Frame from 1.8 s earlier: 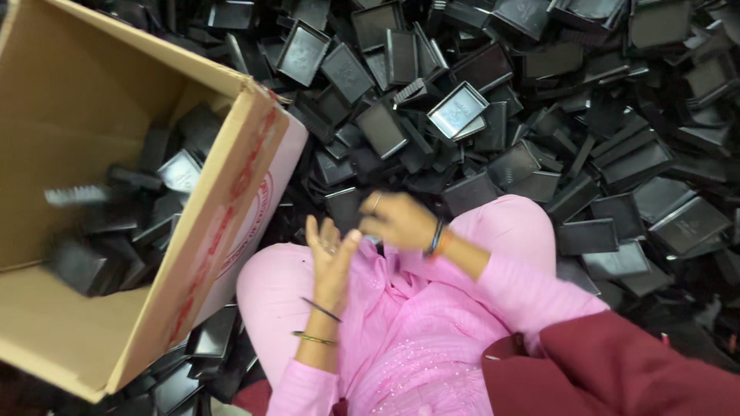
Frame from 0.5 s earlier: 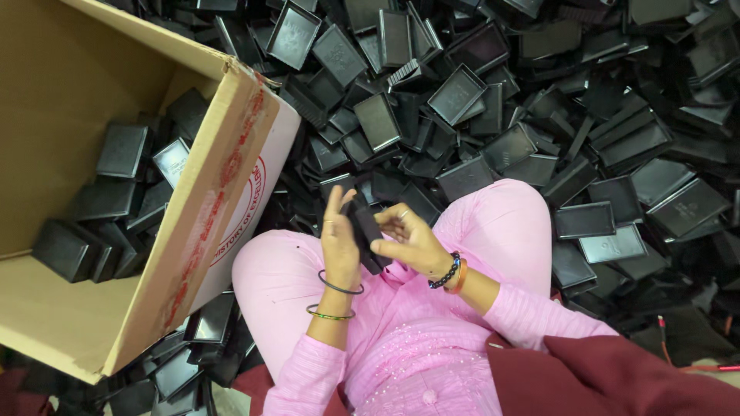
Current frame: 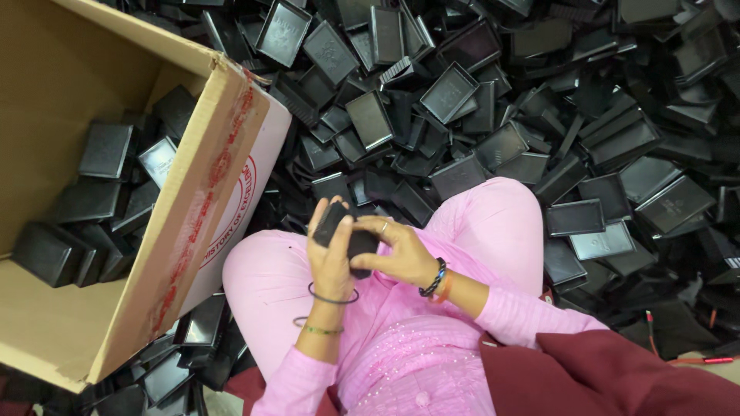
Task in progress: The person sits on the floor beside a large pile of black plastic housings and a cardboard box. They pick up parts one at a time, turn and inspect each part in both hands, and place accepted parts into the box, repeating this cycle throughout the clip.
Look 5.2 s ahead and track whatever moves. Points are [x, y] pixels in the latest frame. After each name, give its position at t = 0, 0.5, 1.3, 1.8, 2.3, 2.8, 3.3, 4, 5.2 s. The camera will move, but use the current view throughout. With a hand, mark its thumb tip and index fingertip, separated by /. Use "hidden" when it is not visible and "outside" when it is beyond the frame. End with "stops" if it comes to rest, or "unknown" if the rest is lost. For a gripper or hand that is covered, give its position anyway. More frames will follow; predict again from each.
black plastic case base: [345, 237] [58, 177] hidden hidden hidden hidden hidden hidden hidden
black plastic case lid: [345, 233] [60, 177] [83, 188] [83, 188] [83, 188] hidden hidden hidden hidden
black plastic case base: hidden hidden [358, 268] [349, 251] [342, 244] hidden hidden hidden hidden
black plastic case lid: hidden hidden [381, 226] [348, 221] [341, 236] [106, 169] [98, 139] [98, 139] hidden
black plastic case lid: hidden hidden hidden hidden hidden hidden [342, 123] [344, 221] [109, 139]
left hand: [342, 221]/[325, 197] [144, 208]/[185, 165] [346, 217]/[355, 218] [300, 206]/[335, 189] [278, 213]/[303, 213] [303, 197]/[248, 179] [309, 213]/[315, 211] [285, 205]/[322, 184] [304, 223]/[302, 206]
right hand: [360, 261]/[358, 222] [422, 184]/[417, 164] [391, 203]/[385, 206] [360, 244]/[357, 205] [359, 265]/[351, 233] [354, 153]/[359, 153] [346, 152]/[346, 133] [355, 250]/[355, 212] [344, 138]/[345, 121]

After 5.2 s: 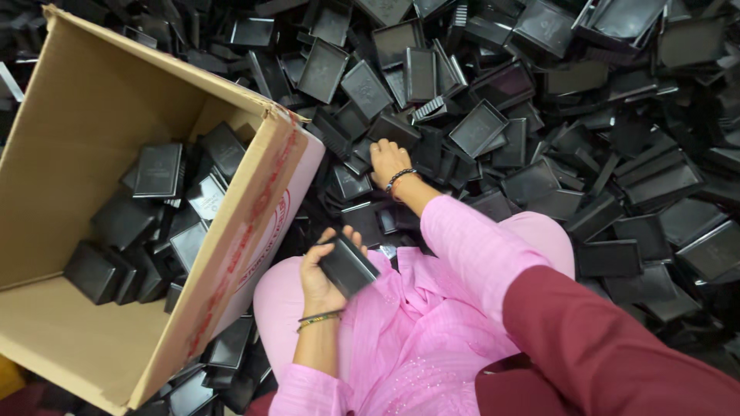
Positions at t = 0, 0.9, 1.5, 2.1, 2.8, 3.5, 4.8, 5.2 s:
black plastic case base: [347, 266] [374, 269] [364, 257] hidden hidden hidden hidden hidden
black plastic case lid: [370, 153] [377, 251] [362, 251] [152, 168] stops
black plastic case base: hidden hidden hidden [380, 269] [381, 284] [360, 267] hidden hidden
black plastic case lid: hidden hidden hidden hidden [389, 237] [366, 265] [136, 253] [136, 253]
black plastic case base: hidden hidden hidden hidden hidden hidden [345, 308] [366, 288]
left hand: [331, 250]/[330, 232] [326, 229]/[357, 207] [362, 242]/[346, 238] [361, 239]/[386, 243] [369, 229]/[374, 238] [316, 239]/[340, 242] [329, 282]/[336, 259] [356, 256]/[359, 257]
right hand: [372, 166]/[374, 149] [386, 281]/[384, 243] [398, 263]/[390, 246] [403, 272]/[407, 265] [390, 263]/[404, 217] [382, 297]/[383, 266] [423, 170]/[418, 143] [442, 207]/[446, 197]

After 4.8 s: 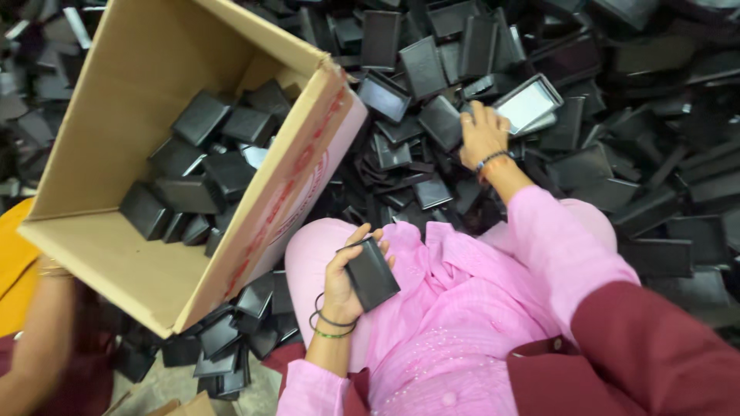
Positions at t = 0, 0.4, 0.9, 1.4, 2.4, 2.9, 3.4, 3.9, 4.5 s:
black plastic case base: [370, 274] [392, 258] [408, 250] [393, 252] hidden hidden hidden hidden hidden
black plastic case lid: hidden [455, 175] [422, 209] [401, 249] [259, 125] stops
black plastic case base: hidden hidden hidden hidden [386, 218] [410, 257] [404, 249] [395, 250] hidden
black plastic case lid: hidden hidden hidden hidden hidden [423, 216] [402, 222] [396, 242] [228, 165]
left hand: [357, 247]/[366, 226] [386, 225]/[388, 227] [382, 202]/[409, 197] [359, 208]/[386, 214] [381, 194]/[362, 185] [404, 204]/[412, 205] [362, 196]/[396, 195] [346, 204]/[365, 216] [404, 221]/[377, 199]
right hand: [462, 147]/[461, 118] [478, 187]/[483, 177] [423, 244]/[434, 201] [413, 283]/[413, 241] [430, 220]/[426, 200] [434, 206]/[436, 192] [409, 242]/[408, 210] [418, 270]/[419, 245] [426, 253]/[421, 238]

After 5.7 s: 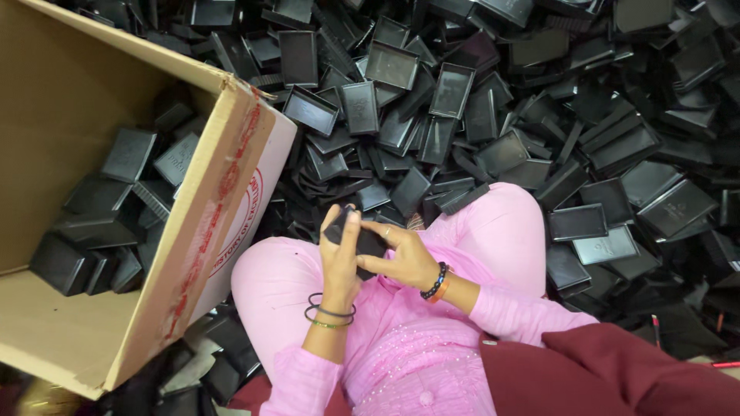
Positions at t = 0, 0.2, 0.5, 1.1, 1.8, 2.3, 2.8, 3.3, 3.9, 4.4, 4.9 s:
black plastic case base: [361, 252] [353, 254] [188, 206] hidden hidden hidden hidden hidden hidden hidden hidden
black plastic case lid: [355, 238] [351, 249] [188, 201] [144, 142] [144, 142] [144, 142] [144, 142] hidden hidden hidden hidden
black plastic case base: hidden hidden hidden [351, 246] [370, 262] [356, 243] [195, 214] hidden hidden hidden hidden
black plastic case lid: hidden hidden hidden hidden [367, 224] [354, 235] [195, 210] [118, 153] stops
black plastic case base: hidden hidden hidden hidden hidden hidden hidden [366, 232] [366, 269] [372, 251] [371, 266]
black ribbed plastic case lid: hidden hidden hidden hidden hidden hidden hidden hidden [400, 135] [389, 208] [371, 220]
left hand: [341, 220]/[343, 205] [352, 233]/[342, 210] [166, 208]/[201, 177] [340, 219]/[349, 216] [336, 212]/[349, 202] [349, 222]/[338, 202] [178, 212]/[202, 179] [380, 234]/[345, 213] [350, 234]/[356, 237] [351, 207]/[368, 203] [348, 224]/[366, 215]
right hand: [366, 259]/[364, 224] [370, 251]/[361, 237] [394, 203]/[408, 181] [378, 263]/[374, 247] [369, 250]/[375, 220] [363, 268]/[364, 231] [391, 221]/[389, 216] [387, 241]/[383, 229] [378, 160]/[396, 126] [402, 231]/[401, 198] [388, 239]/[386, 207]

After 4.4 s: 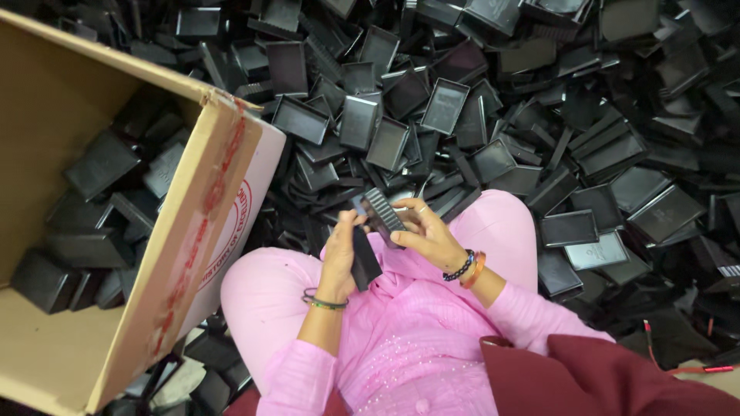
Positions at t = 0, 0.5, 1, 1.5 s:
black plastic case base: [364, 260] [363, 276] [367, 280] [349, 279]
black ribbed plastic case lid: [380, 216] [362, 230] [364, 235] [361, 235]
left hand: [342, 216]/[359, 211] [339, 234]/[357, 224] [344, 231]/[360, 229] [336, 234]/[347, 227]
right hand: [393, 240]/[393, 206] [380, 249]/[377, 216] [380, 262]/[373, 226] [388, 249]/[383, 221]

